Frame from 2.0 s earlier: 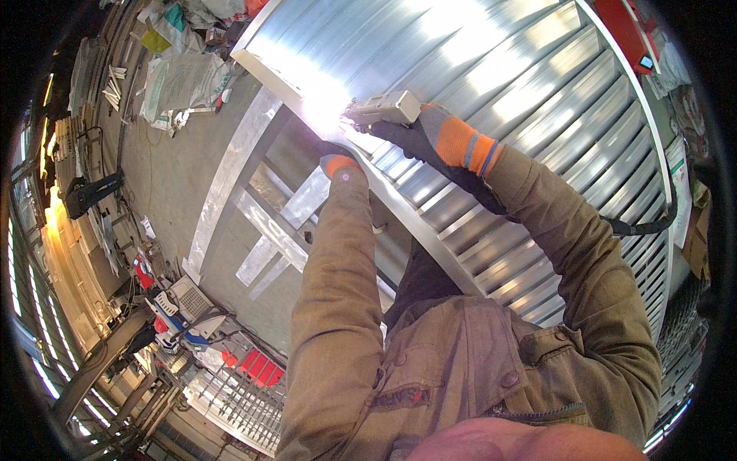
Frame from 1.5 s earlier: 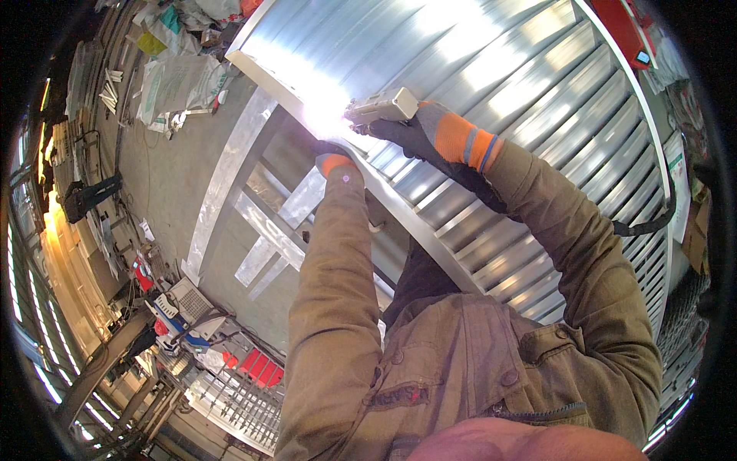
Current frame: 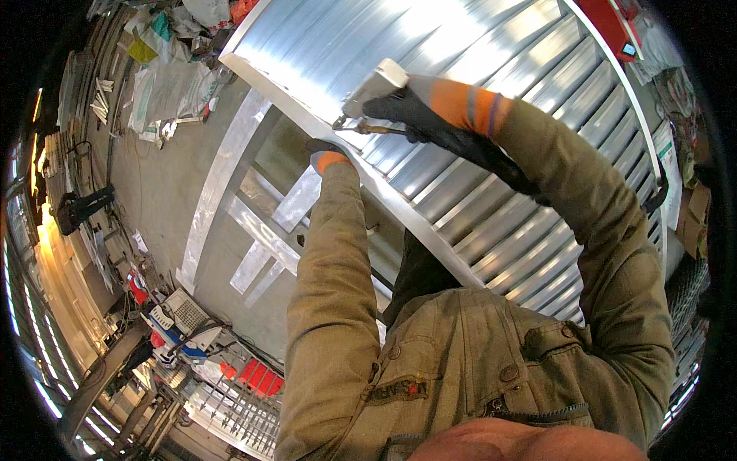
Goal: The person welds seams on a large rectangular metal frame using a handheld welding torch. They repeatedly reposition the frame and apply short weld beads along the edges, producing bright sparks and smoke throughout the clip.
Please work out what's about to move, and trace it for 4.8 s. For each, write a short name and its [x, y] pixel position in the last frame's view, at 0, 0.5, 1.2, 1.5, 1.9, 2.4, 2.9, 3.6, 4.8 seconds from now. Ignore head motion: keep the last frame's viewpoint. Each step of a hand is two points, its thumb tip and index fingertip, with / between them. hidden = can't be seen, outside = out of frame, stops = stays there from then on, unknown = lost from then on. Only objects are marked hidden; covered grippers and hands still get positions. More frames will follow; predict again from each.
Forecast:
handheld welding torch with black cable: [375, 90] [411, 128] [407, 128] [408, 129] [408, 129] [409, 129] [411, 126] [401, 116] [408, 120]
right hand: [374, 112]/[381, 120] [407, 151]/[403, 143] [405, 152]/[404, 141] [405, 152]/[400, 142] [403, 153]/[399, 142] [404, 153]/[401, 143] [402, 149]/[408, 149] [394, 143]/[401, 145] [405, 142]/[403, 136]

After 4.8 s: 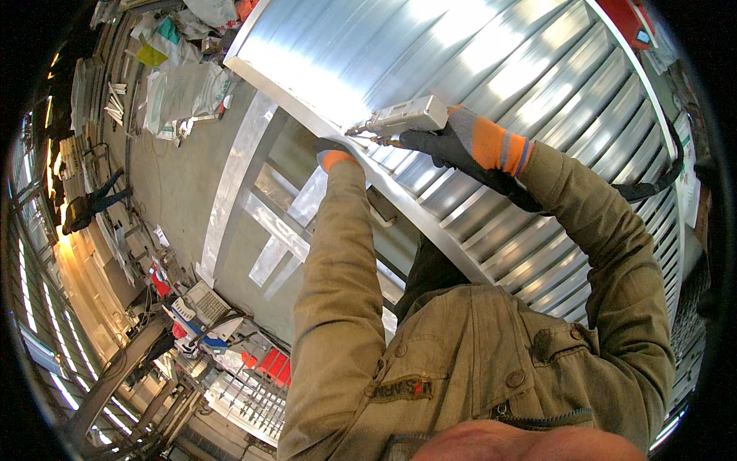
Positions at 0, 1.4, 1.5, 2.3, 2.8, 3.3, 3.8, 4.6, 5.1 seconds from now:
handheld welding torch with black cable: [408, 118] [406, 125] [407, 123] [410, 122] [409, 114] [440, 197] [468, 247] [582, 331] [584, 315]
left hand: [322, 134]/[334, 129] [332, 133]/[340, 127] [333, 133]/[341, 127] [337, 135]/[344, 131] [330, 132]/[344, 129] [331, 124]/[347, 130] [373, 144]/[360, 150] [393, 174]/[395, 167] [366, 165]/[380, 157]
right hand: [403, 141]/[404, 134] [415, 131]/[395, 126] [412, 130]/[393, 126] [408, 135]/[401, 133] [424, 137]/[420, 129] [462, 228]/[456, 188] [483, 268]/[479, 236] [578, 354]/[592, 340] [575, 338]/[572, 322]

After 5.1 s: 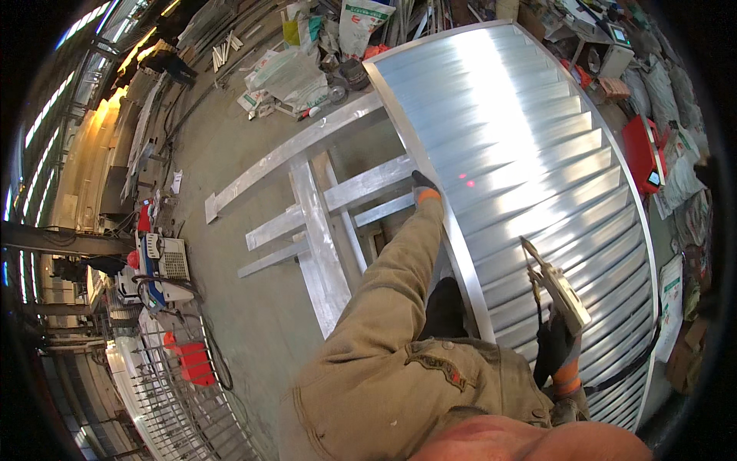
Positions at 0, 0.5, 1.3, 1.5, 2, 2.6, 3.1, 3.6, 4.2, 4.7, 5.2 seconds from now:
handheld welding torch with black cable: [563, 296] [530, 192] [487, 166] [488, 168] [474, 158] [470, 157] [470, 156] [469, 156] [471, 156] [473, 156] [470, 145]
left hand: [414, 170]/[421, 179] [414, 184]/[420, 191] [407, 179]/[411, 179] [409, 180]/[413, 182] [412, 196]/[411, 197] [411, 197]/[410, 199] [411, 203]/[406, 200] [411, 187]/[412, 186] [412, 194]/[409, 189] [411, 202]/[408, 200] [417, 195]/[412, 197]
right hand: [556, 319]/[551, 310] [532, 207]/[523, 205] [487, 174]/[480, 185] [489, 175]/[480, 186] [474, 168]/[469, 175] [468, 165]/[467, 181] [467, 163]/[466, 179] [466, 166]/[465, 174] [468, 162]/[468, 179] [469, 163]/[469, 178] [466, 159]/[472, 174]

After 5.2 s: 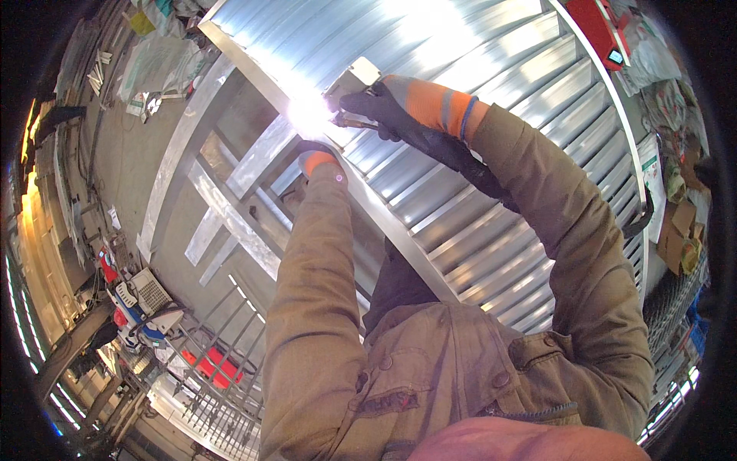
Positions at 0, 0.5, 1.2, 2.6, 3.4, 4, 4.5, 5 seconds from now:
handheld welding torch with black cable: [351, 85] [355, 81] [397, 126] [391, 127] [394, 125] [378, 104] [389, 116] [385, 117]
left hand: [324, 142]/[321, 144] [323, 145]/[322, 147] [308, 137]/[317, 136] [307, 134]/[320, 133] [318, 128]/[325, 132] [318, 135]/[322, 136] [303, 137]/[315, 134] [308, 135]/[318, 134]
right hand: [350, 113]/[371, 122] [355, 105]/[371, 118] [397, 149]/[393, 145] [385, 149]/[396, 160] [391, 147]/[395, 154] [375, 130]/[381, 135] [388, 138]/[391, 138] [387, 139]/[392, 144]

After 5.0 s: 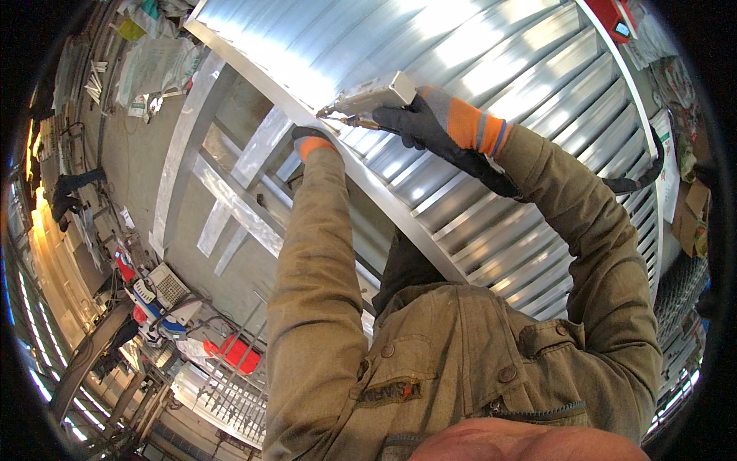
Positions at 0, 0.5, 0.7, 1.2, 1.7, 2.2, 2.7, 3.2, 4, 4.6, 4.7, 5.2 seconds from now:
handheld welding torch with black cable: [375, 97] [376, 98] [377, 98] [380, 99] [384, 100] [375, 92] [418, 109] [417, 133] stops
left hand: [306, 120]/[316, 118] [303, 117]/[314, 112] [304, 115]/[315, 110] [320, 116]/[327, 119] [305, 113]/[314, 109] [307, 119]/[313, 117] [302, 120]/[313, 115] [303, 120]/[314, 120] [327, 128]/[317, 134] [316, 133]/[309, 135] [313, 133]/[305, 133] [318, 127]/[312, 129]
right hand: [378, 119]/[385, 124] [379, 117]/[382, 121] [380, 118]/[382, 121] [384, 118]/[386, 121] [382, 118]/[377, 120] [371, 118]/[376, 120] [417, 130]/[414, 131] [419, 159]/[418, 153] [414, 161]/[421, 168] [417, 163]/[420, 166] [419, 164]/[420, 166] [419, 159]/[415, 153]

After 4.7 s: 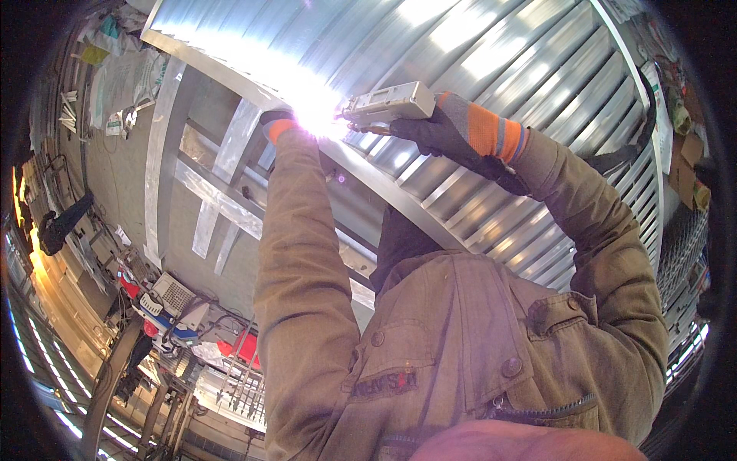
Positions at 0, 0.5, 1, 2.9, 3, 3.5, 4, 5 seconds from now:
handheld welding torch with black cable: [390, 104] [391, 98] [369, 78] [383, 95] [384, 95] [388, 95] [381, 91] [511, 224]
left hand: [288, 117]/[280, 118] [292, 110]/[286, 113] [296, 122]/[286, 116] [298, 115]/[288, 119] [297, 118]/[287, 121] [293, 120]/[287, 121] [298, 106]/[295, 104] [322, 130]/[333, 115]
right hand: [394, 130]/[397, 132] [393, 125]/[389, 120] [368, 108]/[379, 112] [388, 121]/[382, 112] [382, 118]/[378, 115] [389, 116]/[381, 111] [390, 106]/[391, 107] [515, 250]/[524, 220]

